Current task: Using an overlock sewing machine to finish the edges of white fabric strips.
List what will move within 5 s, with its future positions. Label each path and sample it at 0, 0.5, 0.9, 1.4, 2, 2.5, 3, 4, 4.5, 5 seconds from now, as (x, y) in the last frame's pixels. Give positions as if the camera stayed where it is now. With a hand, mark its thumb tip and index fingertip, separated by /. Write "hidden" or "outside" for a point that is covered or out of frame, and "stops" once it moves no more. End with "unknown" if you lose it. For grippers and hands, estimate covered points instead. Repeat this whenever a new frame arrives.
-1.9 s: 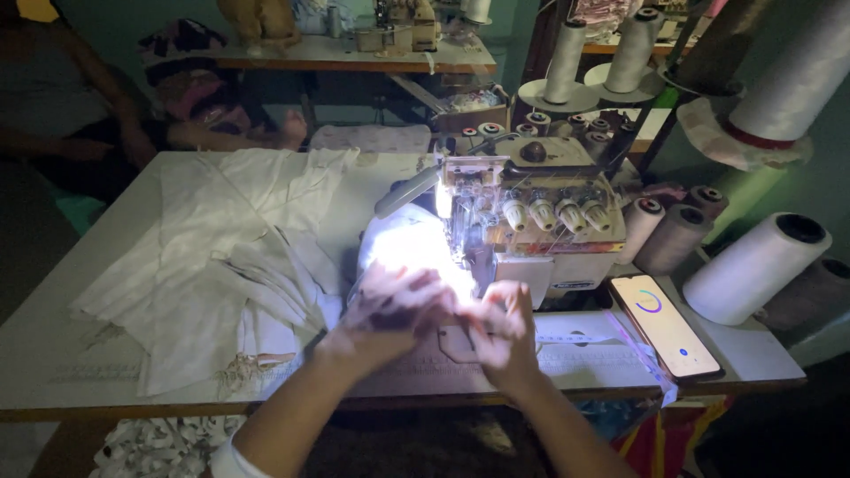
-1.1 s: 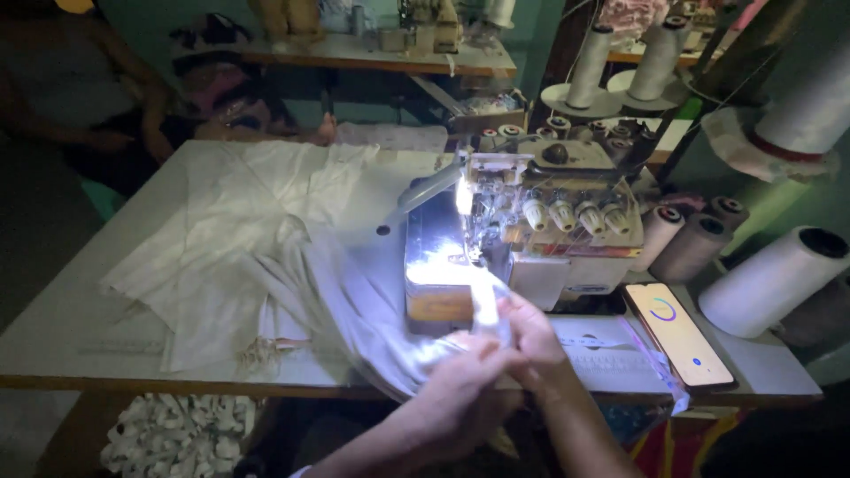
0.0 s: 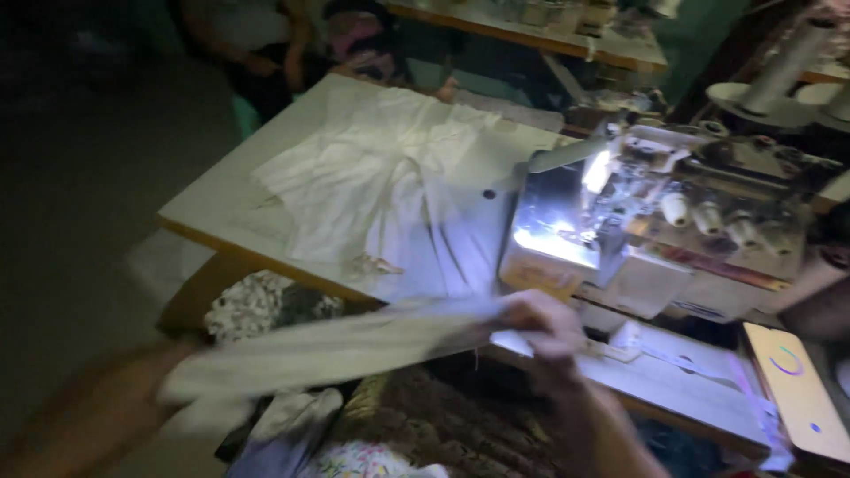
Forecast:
white fabric garment: (339, 348) (328, 385) stops
white fabric garment: (405, 219) (405, 219) (416, 214) (391, 264) (416, 231) (452, 230) (469, 242) (454, 239) (459, 242) (484, 252)
white fabric strip loop: hidden hidden hidden hidden hidden hidden hidden hidden (453, 334) (587, 342)
left hand: (200, 404)/(210, 367) (302, 325)/(310, 333) (389, 227)/(375, 242) (514, 270)/(491, 267) (432, 173)/(444, 199) (538, 247)/(552, 230) (570, 256)/(574, 238) (573, 227)/(579, 208) (539, 201)/(559, 186) (592, 400)/(602, 415)
right hand: (488, 305)/(484, 305) (404, 390)/(403, 392) (460, 398)/(453, 397) (506, 302)/(495, 295) (453, 314)/(462, 267) (540, 325)/(522, 324) (598, 262)/(600, 256) (567, 306)/(561, 298) (514, 326)/(512, 332) (618, 320)/(619, 326)

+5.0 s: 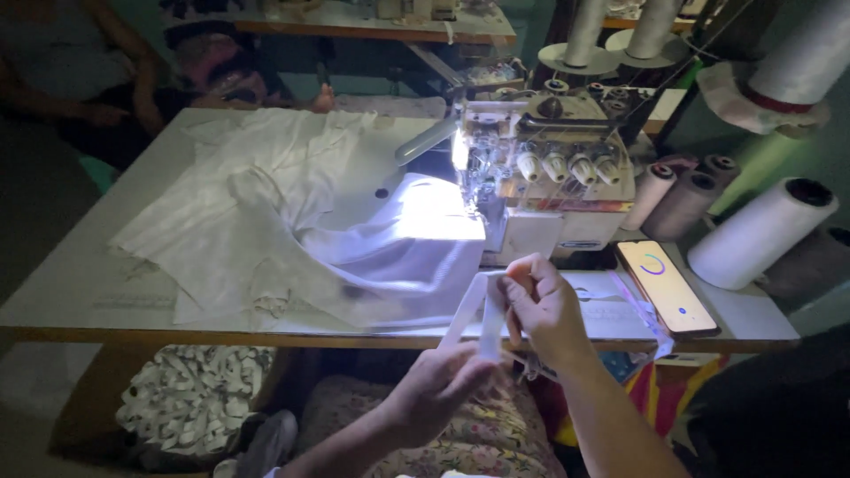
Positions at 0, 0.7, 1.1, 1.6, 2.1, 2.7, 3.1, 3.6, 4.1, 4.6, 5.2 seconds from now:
white fabric garment: (365, 259) (365, 259) (365, 259) (365, 259) (365, 259) (365, 259) (365, 259) (365, 259) (365, 259) (396, 247) (398, 252)
white fabric strip loop: (481, 312) (485, 361) (495, 383) (503, 359) (491, 339) (492, 351) (483, 342) (472, 340) (468, 339) (464, 234) (462, 251)
left hand: (489, 365)/(509, 373) (483, 336)/(503, 346) (511, 389)/(508, 411) (475, 379)/(461, 392) (487, 351)/(496, 327) (490, 359)/(504, 324) (481, 344)/(468, 351) (468, 326)/(465, 328) (469, 304)/(458, 313) (457, 233)/(452, 229) (465, 221)/(463, 217)
right hand: (504, 282)/(506, 287) (493, 350)/(481, 325) (510, 352)/(489, 349) (540, 332)/(537, 320) (513, 334)/(502, 328) (516, 323)/(509, 331) (491, 339)/(492, 332) (479, 328)/(481, 334) (483, 313)/(471, 312) (471, 252)/(466, 244) (487, 235)/(469, 228)

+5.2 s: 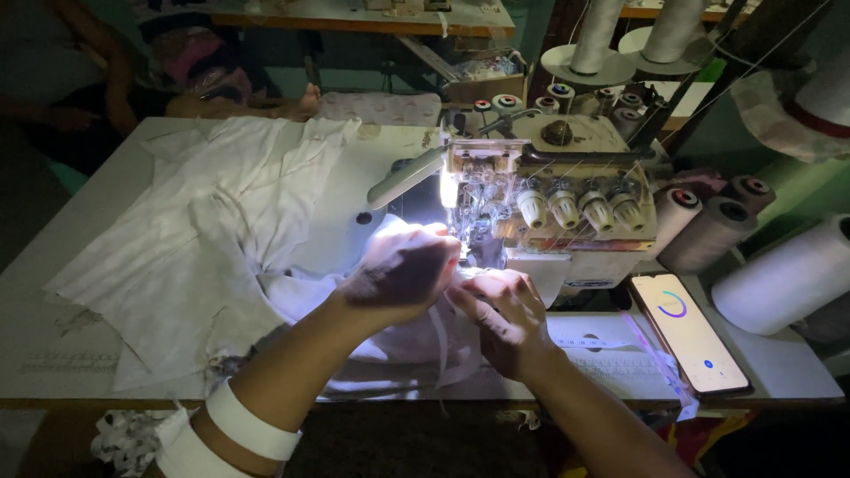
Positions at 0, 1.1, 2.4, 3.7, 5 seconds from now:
white fabric garment: (365, 319) (365, 308) (328, 314) (350, 271) (324, 287)
white fabric strip loop: (445, 312) (439, 311) (380, 343) (485, 233) (438, 309)
left hand: (449, 270)/(447, 264) (435, 220)/(435, 223) (277, 373)/(282, 371) (406, 307)/(415, 287) (407, 344)/(392, 330)
right hand: (474, 299)/(451, 291) (459, 295)/(454, 279) (374, 395)/(363, 360) (458, 252)/(454, 222) (395, 398)/(401, 383)

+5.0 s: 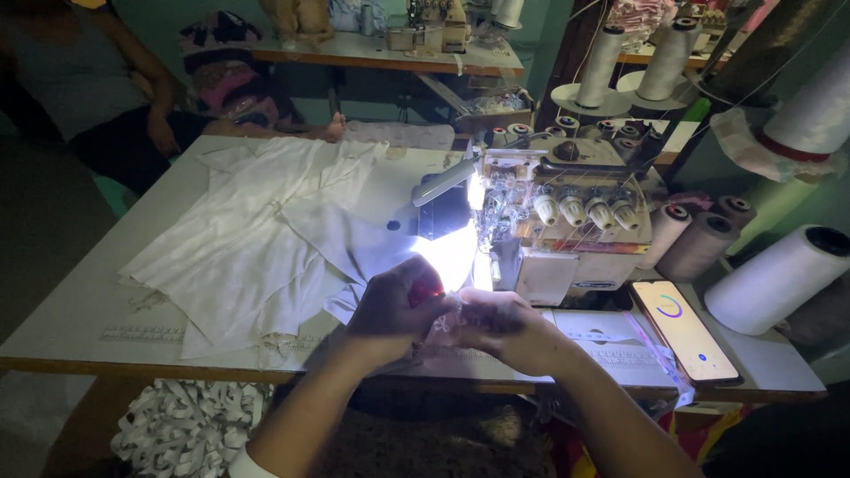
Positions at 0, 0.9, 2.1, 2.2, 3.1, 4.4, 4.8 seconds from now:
white fabric garment: (385, 259) (392, 256) (366, 304) (367, 304) (409, 282) (413, 302) (412, 310)
white fabric strip loop: (478, 276) (486, 278) (373, 322) (370, 322) (485, 315) (477, 332) (487, 343)
left hand: (453, 304)/(439, 295) (463, 314)/(448, 306) (276, 425)/(280, 429) (277, 425)/(280, 429) (447, 304)/(458, 286) (454, 366)/(447, 367) (491, 323)/(490, 314)
right hand: (444, 343)/(448, 334) (470, 336)/(448, 319) (425, 310)/(433, 309) (422, 310)/(430, 312) (516, 370)/(505, 361) (501, 321)/(496, 319) (496, 417)/(489, 420)

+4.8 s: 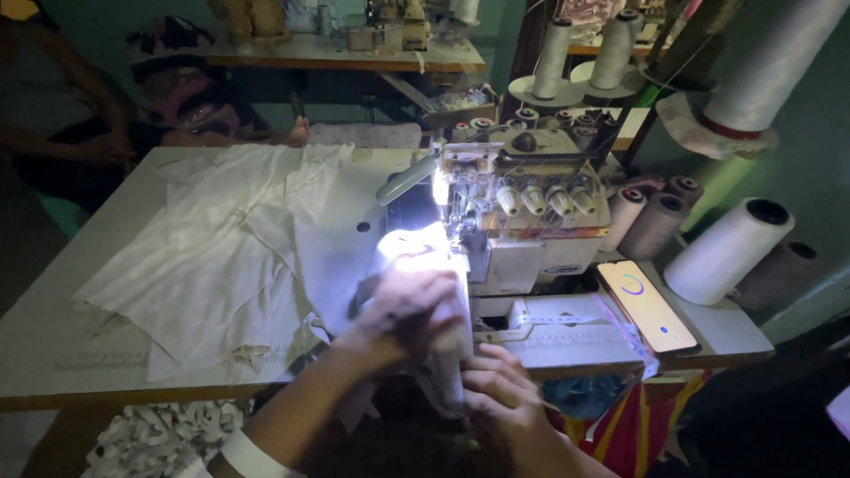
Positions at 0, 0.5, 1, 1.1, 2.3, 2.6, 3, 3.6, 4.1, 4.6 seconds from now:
white fabric garment: (379, 305) (388, 305) (396, 260) (399, 258) (339, 271) (329, 303) stops
white fabric strip loop: (454, 332) (463, 324) (449, 264) (446, 256) hidden hidden hidden hidden hidden hidden
left hand: (457, 311)/(456, 304) (446, 306)/(441, 270) (425, 228)/(412, 223) (412, 219)/(402, 211) (280, 228)/(293, 225) (440, 255)/(426, 253) (441, 284)/(439, 285) (437, 279)/(443, 270) (450, 266)/(450, 257) (449, 310)/(463, 291)
right hand: (465, 402)/(460, 405) (467, 405)/(472, 388) (471, 280)/(464, 281) (469, 271)/(466, 268) (440, 324)/(427, 319) (438, 335)/(442, 335) (451, 283)/(452, 269) (486, 271)/(478, 276) (432, 328)/(436, 340) (435, 330)/(436, 344)

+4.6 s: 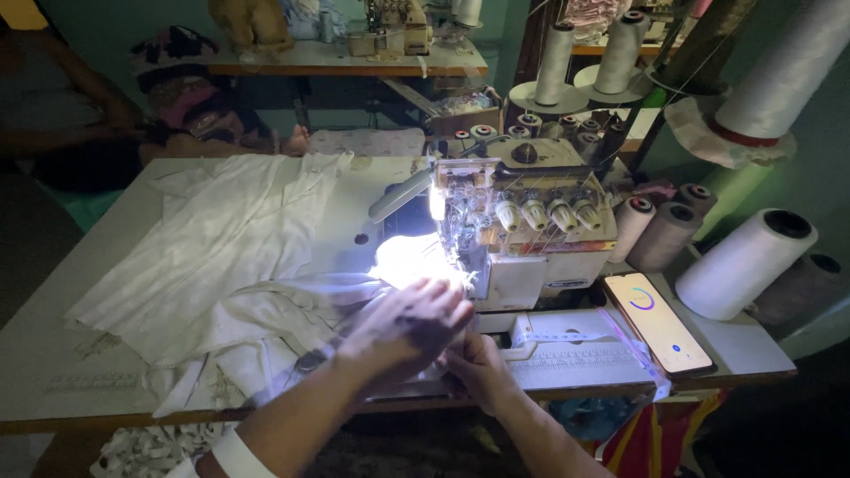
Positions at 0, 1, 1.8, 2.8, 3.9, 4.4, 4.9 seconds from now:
white fabric garment: (332, 321) (338, 319) (368, 353) (374, 391) (380, 331) (307, 276) (340, 296)
left hand: (450, 331)/(464, 311) (436, 311)/(455, 266) (328, 396)/(318, 330) outside/(284, 469) (383, 316)/(405, 309) (217, 257)/(210, 246) (416, 325)/(415, 314)
right hand: (435, 350)/(438, 365) (451, 331)/(444, 346) (442, 391)/(435, 387) (425, 291)/(420, 275) (409, 373)/(409, 370) (446, 337)/(443, 336) (455, 311)/(446, 312)

